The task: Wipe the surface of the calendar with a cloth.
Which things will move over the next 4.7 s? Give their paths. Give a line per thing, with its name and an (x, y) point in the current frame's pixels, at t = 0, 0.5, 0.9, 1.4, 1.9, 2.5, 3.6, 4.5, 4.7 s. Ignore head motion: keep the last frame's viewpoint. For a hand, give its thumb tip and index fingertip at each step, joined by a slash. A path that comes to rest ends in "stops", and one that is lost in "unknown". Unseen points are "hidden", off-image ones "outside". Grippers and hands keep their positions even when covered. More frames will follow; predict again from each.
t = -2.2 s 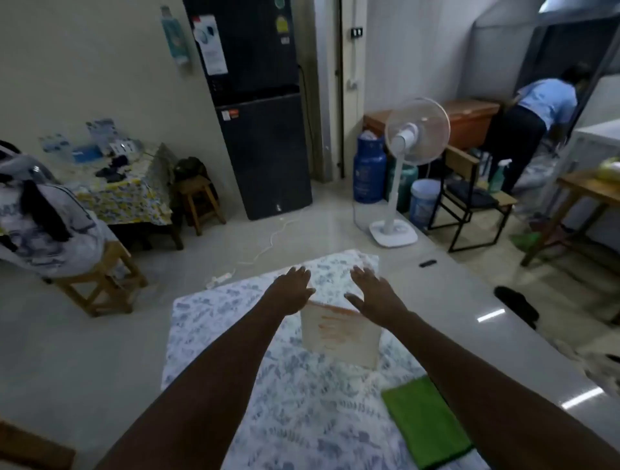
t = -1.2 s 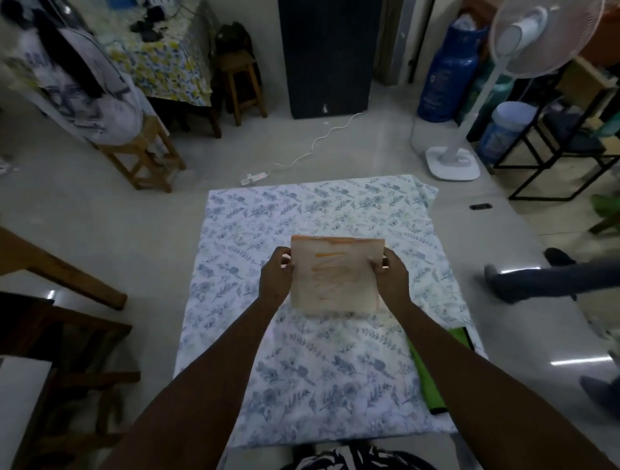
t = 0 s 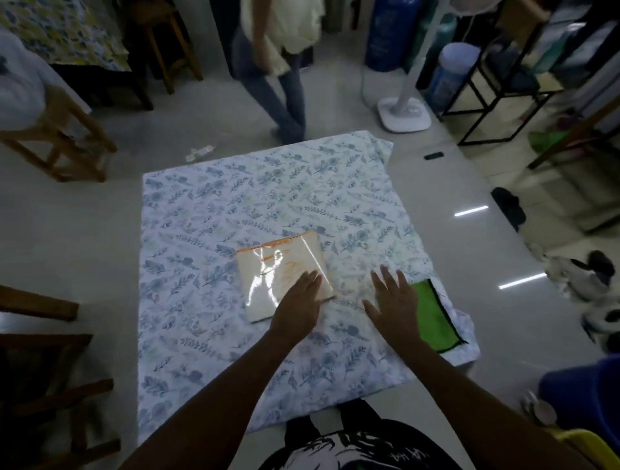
green cloth with black trim: (430, 317) (424, 319) (405, 314) (312, 277) (300, 289) (297, 293) (275, 269) (271, 265) (262, 264)
left hand: (319, 299)/(316, 274) (379, 325)/(374, 297) (349, 324)/(343, 296) (265, 309)/(243, 283) (271, 316)/(246, 280) (269, 314)/(242, 271) stops
right hand: (363, 303)/(373, 276) (396, 321)/(402, 300) (390, 306)/(384, 301) (305, 269)/(302, 263) (287, 296)/(282, 278) (286, 291)/(285, 270) (261, 271)/(262, 254) (259, 269)/(250, 255) (251, 271)/(243, 256)

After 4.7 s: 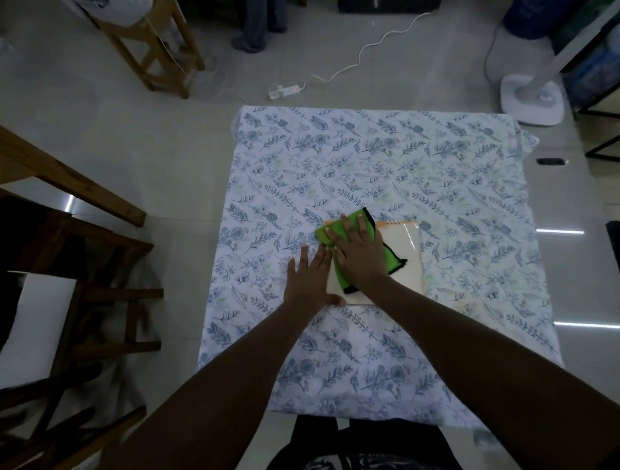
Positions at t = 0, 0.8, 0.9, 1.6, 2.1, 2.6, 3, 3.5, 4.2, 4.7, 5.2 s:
green cloth with black trim: (358, 250) (392, 268) (382, 281) (372, 278) (363, 281) (360, 254) (383, 263) (370, 294) (373, 289) (367, 285) (380, 278)
left hand: (347, 302)/(326, 247) (347, 301)/(325, 246) (347, 301)/(325, 246) (332, 297)/(323, 245) (332, 301)/(323, 247) stops
right hand: (337, 249)/(330, 229) (366, 265)/(370, 242) (359, 282)/(356, 257) (345, 278)/(341, 258) (339, 286)/(331, 268) (339, 252)/(336, 232) (365, 262)/(358, 242) (347, 303)/(336, 281) (354, 285)/(350, 260) (341, 286)/(339, 260) (356, 278)/(360, 251)

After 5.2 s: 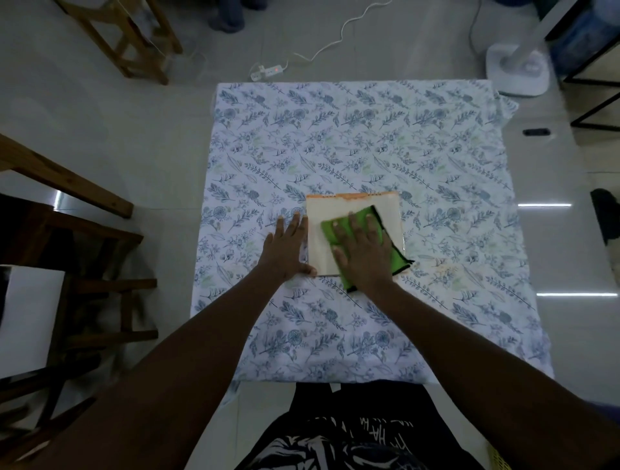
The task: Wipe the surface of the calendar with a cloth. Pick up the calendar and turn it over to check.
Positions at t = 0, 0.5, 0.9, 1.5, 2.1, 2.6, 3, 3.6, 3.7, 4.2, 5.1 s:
cream desk calendar with orange edge: (355, 234) (354, 234) (354, 234) (354, 234) (355, 234) (355, 234) (360, 223) (365, 219) (365, 218) (345, 178) (251, 78)
green cloth with black trim: (363, 248) (391, 257) (468, 324) (476, 339) (476, 339) (476, 339) (476, 339) (476, 339) (476, 339) (476, 339) hidden
left hand: (317, 275)/(303, 216) (319, 269)/(319, 228) (387, 309)/(396, 273) (385, 289)/(384, 264) (318, 223)/(308, 223) (310, 214)/(300, 214) (307, 209)/(307, 197) (317, 217)/(312, 200) (318, 214)/(310, 199) (290, 166)/(282, 145) (195, 72)/(194, 51)
right hand: (339, 249)/(342, 223) (371, 250)/(374, 229) (460, 311)/(461, 295) (433, 292)/(441, 278) (396, 221)/(395, 229) (400, 212)/(397, 217) (413, 204)/(411, 196) (425, 213)/(425, 209) (424, 212)/(424, 207) (394, 160)/(397, 144) (294, 67)/(296, 57)

